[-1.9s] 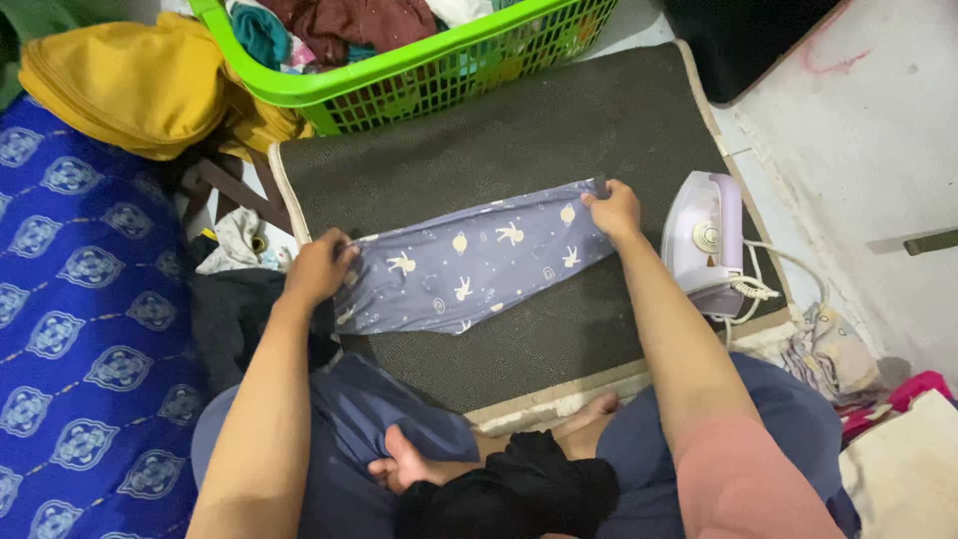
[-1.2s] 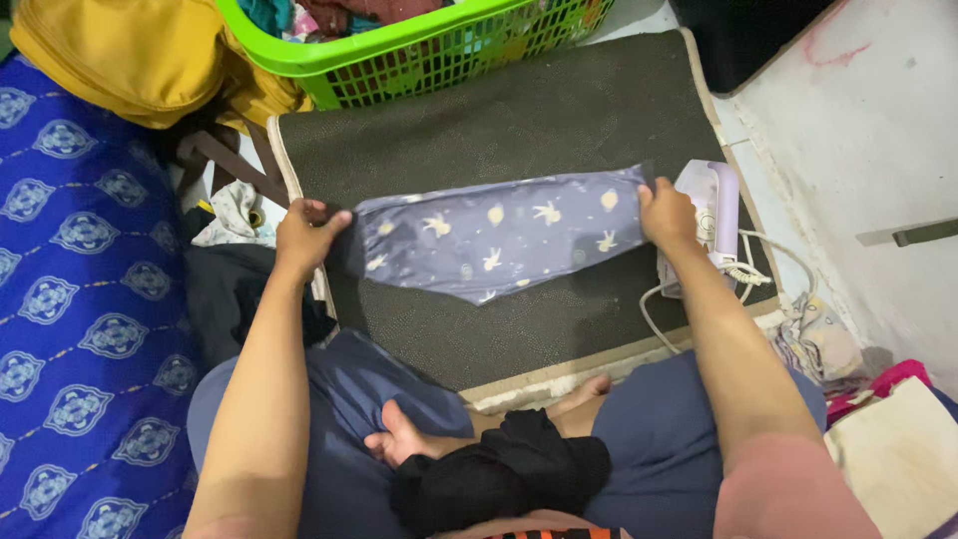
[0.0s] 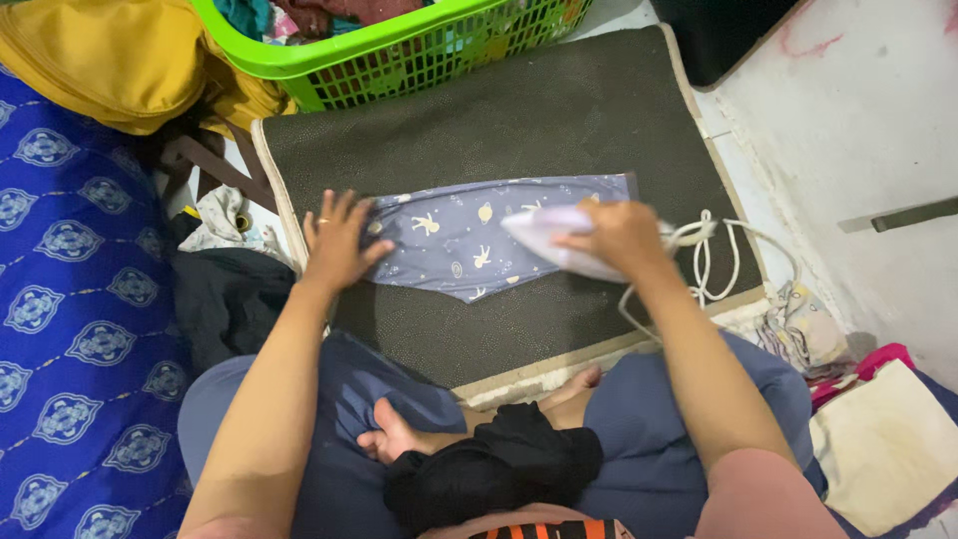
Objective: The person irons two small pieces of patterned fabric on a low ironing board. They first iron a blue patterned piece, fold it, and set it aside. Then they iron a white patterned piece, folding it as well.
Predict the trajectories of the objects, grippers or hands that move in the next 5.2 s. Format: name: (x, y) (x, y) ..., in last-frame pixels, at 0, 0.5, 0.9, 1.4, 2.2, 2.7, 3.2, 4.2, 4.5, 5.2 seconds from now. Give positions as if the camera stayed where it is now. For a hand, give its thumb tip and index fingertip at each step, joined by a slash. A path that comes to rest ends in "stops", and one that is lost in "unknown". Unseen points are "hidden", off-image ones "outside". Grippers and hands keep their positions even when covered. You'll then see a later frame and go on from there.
white and lilac electric iron: (576, 243) (567, 231) (574, 220) (557, 261) (480, 245) (449, 245) (454, 232) (452, 252) (442, 258) (652, 237)
left hand: (392, 250)/(367, 202) (403, 279)/(380, 208) (402, 275)/(374, 210) (375, 247)/(325, 203) (353, 219)/(336, 221) (379, 248)/(335, 223) (372, 245)/(336, 230) (371, 235)/(338, 224) (373, 243)/(348, 234) (375, 251)/(337, 237)
right hand: (552, 243)/(584, 218) (550, 231)/(573, 211) (552, 230)/(581, 199) (538, 265)/(558, 244) (448, 245)/(477, 227) (415, 241)/(449, 227) (419, 217)/(457, 206) (419, 245)/(451, 230) (411, 252)/(446, 233) (625, 212)/(670, 219)

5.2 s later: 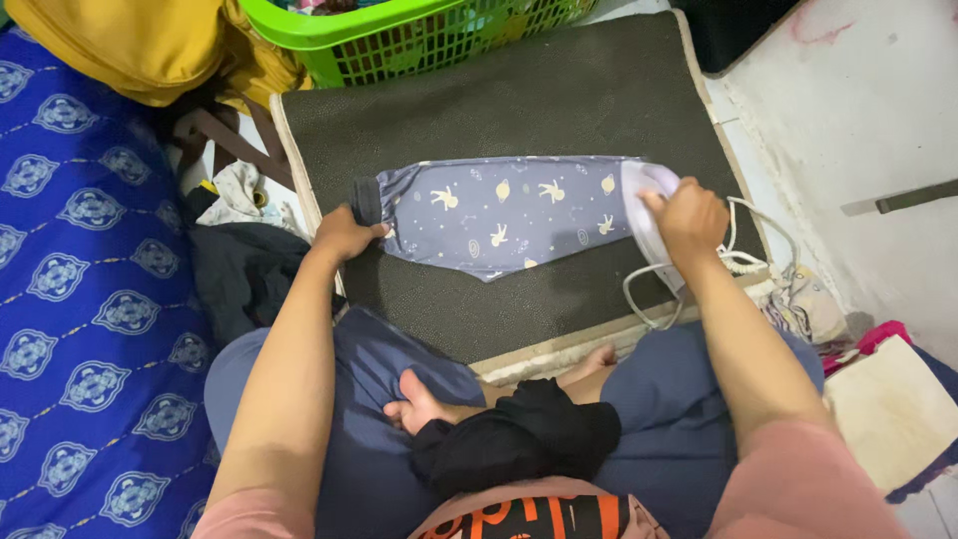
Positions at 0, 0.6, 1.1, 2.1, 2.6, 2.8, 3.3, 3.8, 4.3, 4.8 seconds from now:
white and lilac electric iron: (660, 220) (666, 218) (722, 217) (722, 217) (722, 217) (722, 217) (715, 213) (548, 245) (572, 249) (568, 252)
left hand: (387, 230)/(349, 216) (364, 250)/(384, 189) (379, 231)/(383, 191) (377, 216)/(357, 222) (360, 216)/(341, 205) (356, 222)/(326, 206) (369, 234)/(331, 221) (370, 238)/(325, 217) stops
right hand: (635, 195)/(677, 203) (661, 184)/(698, 185) (628, 241)/(633, 214) (638, 206)/(648, 215) (640, 190)/(648, 196) (631, 202)/(648, 205) (722, 188)/(755, 189) (525, 246)/(549, 218) (556, 251)/(585, 227) (549, 252)/(579, 231)

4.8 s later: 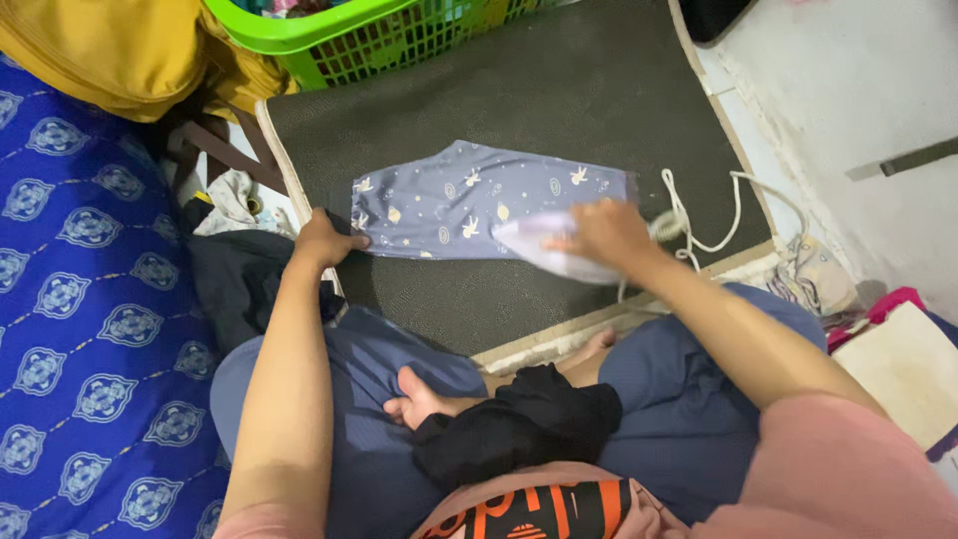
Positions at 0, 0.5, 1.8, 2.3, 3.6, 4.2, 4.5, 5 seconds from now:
white and lilac electric iron: (564, 246) (575, 227) (508, 222) (486, 256) (443, 211) (625, 208) (642, 225) (690, 211)
left hand: (366, 244)/(323, 218) (366, 240)/(320, 220) (446, 262)/(448, 257) (387, 236)/(381, 228) (363, 246)/(362, 186) (373, 238)/(376, 188) (378, 238)/(366, 190) (367, 233)/(326, 217)
right hand: (545, 247)/(576, 223) (555, 224)/(591, 208) (484, 224)/(519, 197) (464, 260)/(491, 235) (416, 200)/(450, 182) (605, 180)/(647, 173) (625, 202)/(666, 200) (682, 174)/(720, 171)

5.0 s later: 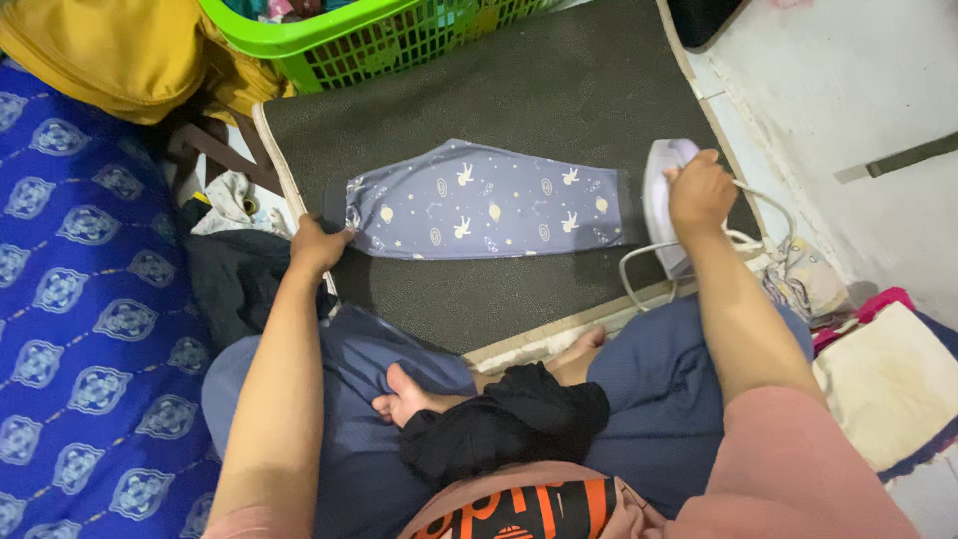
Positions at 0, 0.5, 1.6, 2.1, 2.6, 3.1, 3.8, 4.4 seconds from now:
blue patterned baby pants: (479, 204) (473, 206) (434, 210) (456, 206) (476, 204) (476, 205) (473, 231) (465, 234)
white and lilac electric iron: (674, 207) (689, 201) (689, 201) (689, 201) (689, 201) (689, 201) (689, 201) (567, 208)
left hand: (355, 233)/(314, 216) (348, 220)/(335, 225) (351, 222)/(346, 222) (397, 206)/(360, 188) (437, 235)/(416, 222) (441, 247)/(432, 243) (454, 209)/(447, 171) (458, 187)/(454, 172)
right hand: (666, 170)/(703, 167) (612, 188)/(628, 163) (448, 227)/(460, 189) (431, 208)/(445, 188) (486, 196)/(506, 170) (500, 190)/(532, 170) (586, 189)/(614, 165) (562, 180)/(596, 176)

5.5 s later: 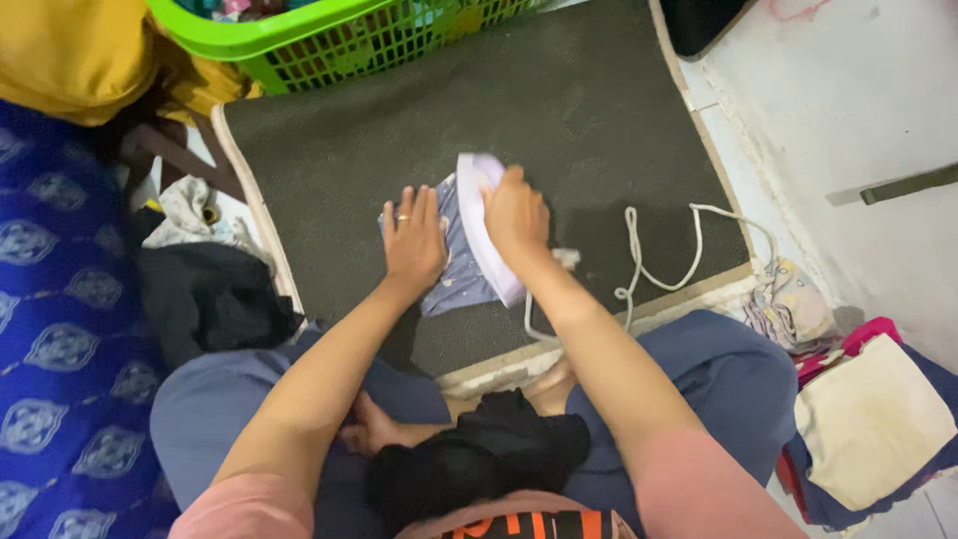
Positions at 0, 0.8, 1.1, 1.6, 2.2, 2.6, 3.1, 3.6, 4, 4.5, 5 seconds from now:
blue patterned baby pants: (454, 255) (454, 255) (454, 255) (454, 255) (454, 255) (449, 243) (451, 239) (453, 234) (456, 224) (470, 224) (455, 233)
white and lilac electric iron: (493, 226) (465, 245) (456, 221) (479, 225) (500, 211) (483, 238) (482, 240) (510, 239) (589, 240) (592, 237) (498, 248)
left hand: (444, 223)/(430, 186) (415, 242)/(404, 208) (416, 244)/(405, 211) (419, 243)/(407, 210) (415, 241)/(403, 209) (423, 237)/(378, 232) (434, 241)/(398, 234) (433, 244)/(399, 230) (441, 217)/(414, 189) (428, 276)/(452, 261) (430, 280)/(415, 238)
right hand: (481, 189)/(508, 186) (445, 216)/(474, 205) (437, 190)/(466, 178) (470, 191)/(498, 182) (488, 169)/(520, 164) (472, 204)/(506, 196) (470, 206)/(502, 197) (502, 200)/(533, 196) (575, 204)/(611, 201) (583, 199)/(616, 197) (479, 226)/(512, 206)

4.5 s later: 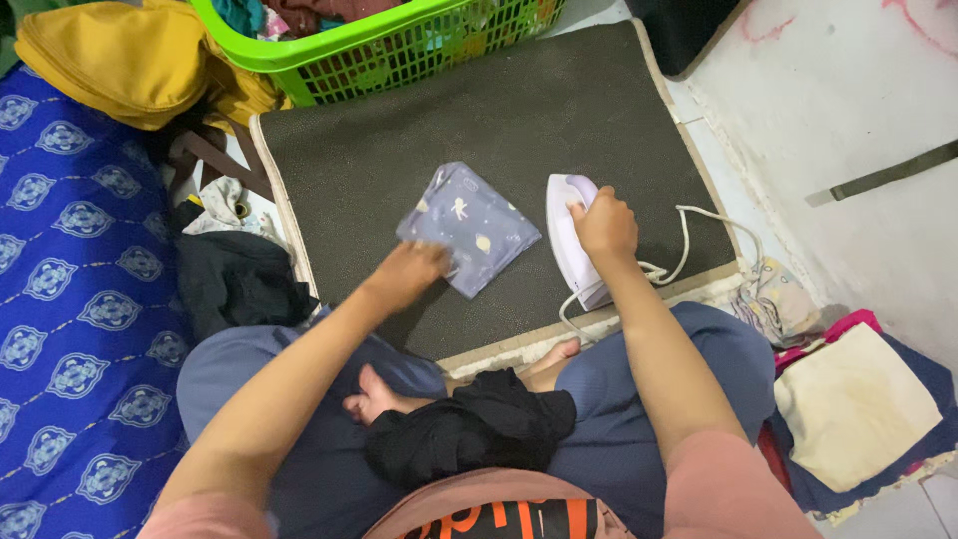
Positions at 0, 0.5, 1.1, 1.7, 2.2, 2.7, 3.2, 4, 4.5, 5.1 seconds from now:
blue patterned baby pants: (469, 228) (456, 237) (456, 237) (456, 237) (456, 237) (456, 237) (453, 240) (459, 227) (582, 237) (864, 430)
white and lilac electric iron: (579, 240) (500, 246) (496, 243) (487, 244) (462, 262) (455, 253) (466, 251) (566, 206) (578, 173) (578, 173)
left hand: (429, 274)/(451, 260) (432, 279)/(419, 241) (458, 279)/(445, 251) (459, 290)/(412, 233) (411, 283)/(368, 222) (392, 255)/(367, 222) (436, 261)/(408, 254) (442, 231)/(441, 235) (549, 222)/(550, 210) (826, 401)/(820, 366)
right hand: (572, 206)/(602, 205) (476, 227)/(506, 210) (465, 213)/(496, 203) (459, 219)/(492, 209) (429, 238)/(462, 225) (428, 228)/(456, 217) (442, 227)/(472, 216) (553, 172)/(586, 156) (646, 252)/(631, 238) (914, 450)/(912, 441)

